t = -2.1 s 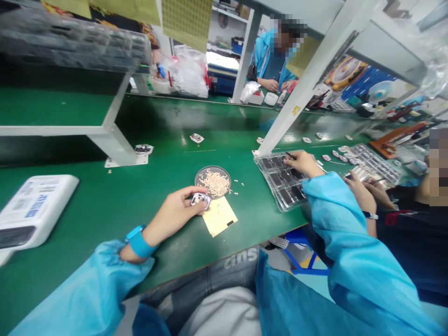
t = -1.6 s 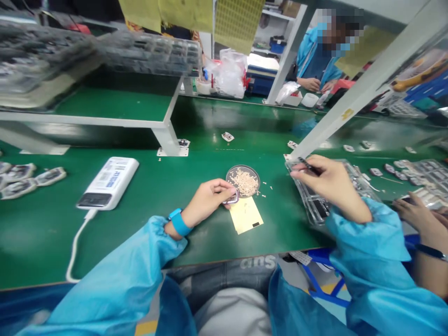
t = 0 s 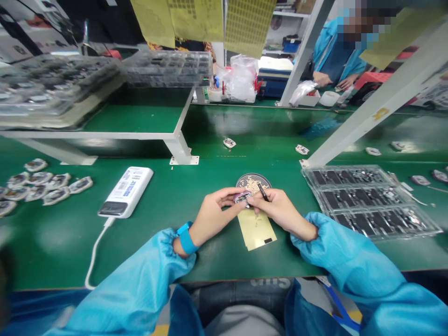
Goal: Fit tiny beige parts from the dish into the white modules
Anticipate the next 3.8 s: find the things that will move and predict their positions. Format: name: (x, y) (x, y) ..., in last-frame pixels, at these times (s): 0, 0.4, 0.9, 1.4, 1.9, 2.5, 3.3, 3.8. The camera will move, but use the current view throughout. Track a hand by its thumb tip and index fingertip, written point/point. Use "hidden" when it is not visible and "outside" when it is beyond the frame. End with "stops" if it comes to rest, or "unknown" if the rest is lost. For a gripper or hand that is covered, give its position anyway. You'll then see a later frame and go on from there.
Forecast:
black tweezers: (263, 192) (263, 193) (263, 194) (264, 188) (266, 185) (260, 198) (268, 185) (275, 198)
white module with purple trim: (243, 197) (246, 198) (249, 198) (252, 197) (249, 198) (243, 200) (238, 155) (218, 154)
white module: (229, 143) (229, 143) (229, 143) (229, 143) (229, 143) (229, 143) (229, 143) (240, 155)
left hand: (246, 203)/(247, 191) (247, 206)/(248, 191) (248, 203)/(247, 200) (247, 199)/(246, 196) (247, 198)/(245, 196) (240, 199)/(244, 196) (235, 153)/(230, 148) (238, 160)/(230, 154)
right hand: (248, 199)/(254, 209) (247, 201)/(252, 193) (245, 201)/(247, 194) (244, 194)/(249, 194) (254, 184)/(251, 187) (250, 201)/(247, 196) (262, 185)/(260, 186) (266, 206)/(265, 206)

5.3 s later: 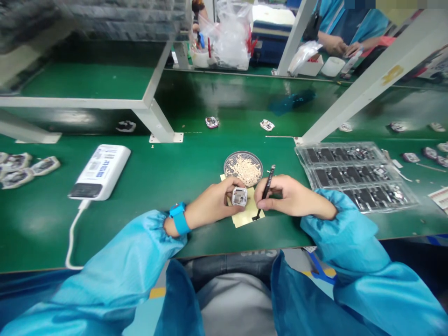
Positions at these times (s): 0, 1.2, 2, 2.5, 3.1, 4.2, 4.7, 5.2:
black tweezers: (266, 189) (272, 180) (270, 183) (269, 184) (269, 185) (272, 184) (272, 179) (269, 178)
white module: (239, 196) (230, 196) (231, 195) (231, 194) (230, 191) (229, 190) (227, 190) (224, 193)
left hand: (242, 209)/(244, 190) (241, 192)/(242, 188) (241, 192)/(243, 189) (241, 192)/(243, 188) (242, 193)/(243, 183) (242, 191)/(242, 181) (240, 186)/(243, 180) (239, 181)/(240, 177)
right hand: (256, 206)/(257, 203) (258, 190)/(261, 184) (255, 194)/(255, 190) (254, 194)/(254, 189) (254, 191)/(252, 189) (255, 191)/(256, 188) (257, 189)/(259, 183) (261, 188)/(265, 183)

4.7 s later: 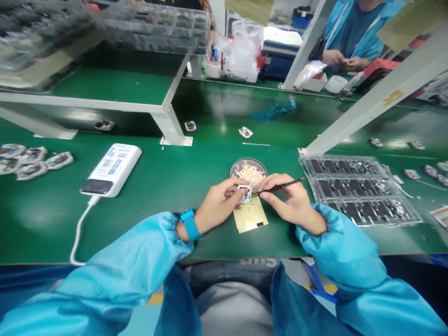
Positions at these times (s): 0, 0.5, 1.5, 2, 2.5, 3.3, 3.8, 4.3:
black tweezers: (279, 187) (277, 186) (379, 152) (283, 168) (265, 177) (263, 179) (264, 180) (262, 176)
white module: (244, 193) (244, 193) (237, 195) (234, 187) (236, 180) (238, 183) (239, 183) (241, 185)
small dark circuit board: hidden hidden hidden (255, 177) (240, 186) (238, 184) (239, 184) (242, 186)
left hand: (247, 192)/(249, 186) (246, 186)/(246, 183) (248, 195)/(245, 189) (242, 183)/(239, 182) (236, 190)/(240, 170) (241, 189)/(243, 172) (240, 189)/(243, 172) (241, 185)/(247, 174)
right hand: (263, 196)/(266, 190) (269, 195)/(273, 190) (363, 163)/(368, 160) (261, 176)/(263, 176) (247, 185)/(251, 192) (246, 182)/(250, 192) (245, 183)/(250, 190) (241, 186)/(246, 179)

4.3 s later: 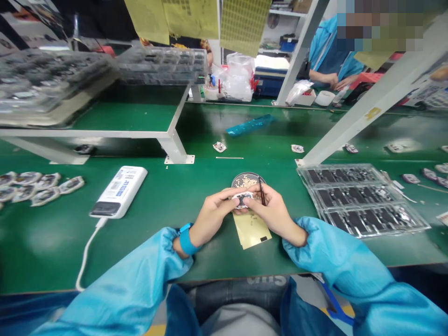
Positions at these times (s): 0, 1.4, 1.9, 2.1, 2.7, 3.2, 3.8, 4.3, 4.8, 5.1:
black tweezers: (262, 190) (264, 193) (266, 193) (261, 201) (262, 189) (289, 177) (279, 214) (277, 216) (299, 210) (287, 213)
white module: (243, 200) (249, 203) (248, 205) (245, 204) (241, 190) (225, 147) stops
white module: (220, 147) (220, 147) (220, 147) (220, 147) (220, 147) (231, 174) (246, 211) (251, 223) (250, 217) (251, 217)
small dark circuit board: (243, 201) (245, 203) (244, 205) (242, 204) (238, 189) hidden hidden hidden hidden hidden
left hand: (243, 200)/(247, 189) (244, 204)/(248, 195) (243, 206)/(249, 197) (241, 206)/(248, 196) (235, 188)/(239, 178) (214, 148)/(202, 141) (256, 220)/(245, 199) (255, 239)/(259, 216) (252, 216)/(254, 212) (250, 217)/(256, 211)
right hand: (243, 201)/(247, 194) (251, 202)/(253, 199) (252, 200)/(252, 198) (250, 207)/(247, 200) (255, 193)/(253, 190) (280, 175)/(275, 191) (267, 226)/(270, 224) (265, 228)/(269, 224) (277, 215)/(284, 213) (266, 219)/(270, 216)

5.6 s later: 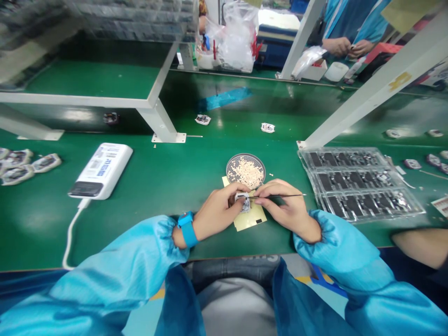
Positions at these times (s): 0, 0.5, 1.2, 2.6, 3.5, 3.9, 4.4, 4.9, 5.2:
black tweezers: (279, 195) (280, 194) (280, 188) hidden (263, 172) (262, 177) (261, 173) (261, 175) (267, 180)
white module: (242, 201) (245, 201) (246, 203) (245, 208) (226, 181) (233, 183) stops
left hand: (245, 200)/(252, 193) (246, 197)/(252, 189) (245, 195)/(250, 187) (247, 195)/(243, 190) (234, 189)/(238, 165) (240, 195)/(241, 168) (238, 190)/(240, 171) (241, 191)/(241, 172) (241, 188)/(239, 171)

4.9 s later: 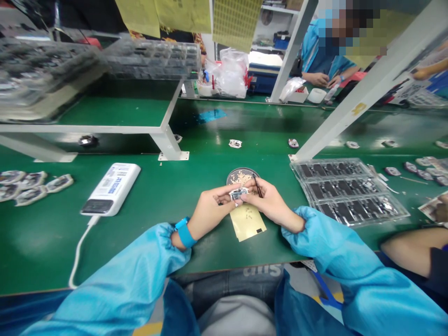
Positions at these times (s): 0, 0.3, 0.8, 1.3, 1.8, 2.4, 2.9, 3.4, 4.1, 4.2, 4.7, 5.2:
black tweezers: (258, 187) (264, 190) (255, 206) (256, 208) (255, 200) (259, 189) (259, 186) (260, 184) (257, 185) (258, 184) (253, 181) (253, 191)
left hand: (242, 202)/(240, 185) (241, 198)/(239, 184) (243, 202)/(240, 185) (243, 203)/(239, 183) (242, 202)/(240, 184) (237, 198)/(236, 181) (238, 199)/(237, 181) (240, 199)/(237, 182) (242, 196)/(244, 187) (242, 195)/(244, 187) (240, 192)/(242, 183) (236, 195)/(242, 186)
right hand: (240, 196)/(244, 188) (243, 200)/(246, 190) (252, 201)/(242, 197) (251, 203)/(243, 200) (249, 201)/(242, 197) (243, 195)/(247, 197) (242, 193)/(244, 197) (242, 193)/(248, 191) (238, 194)/(243, 192) (239, 193)/(245, 192) (236, 191)/(241, 186) (245, 194)/(241, 190)

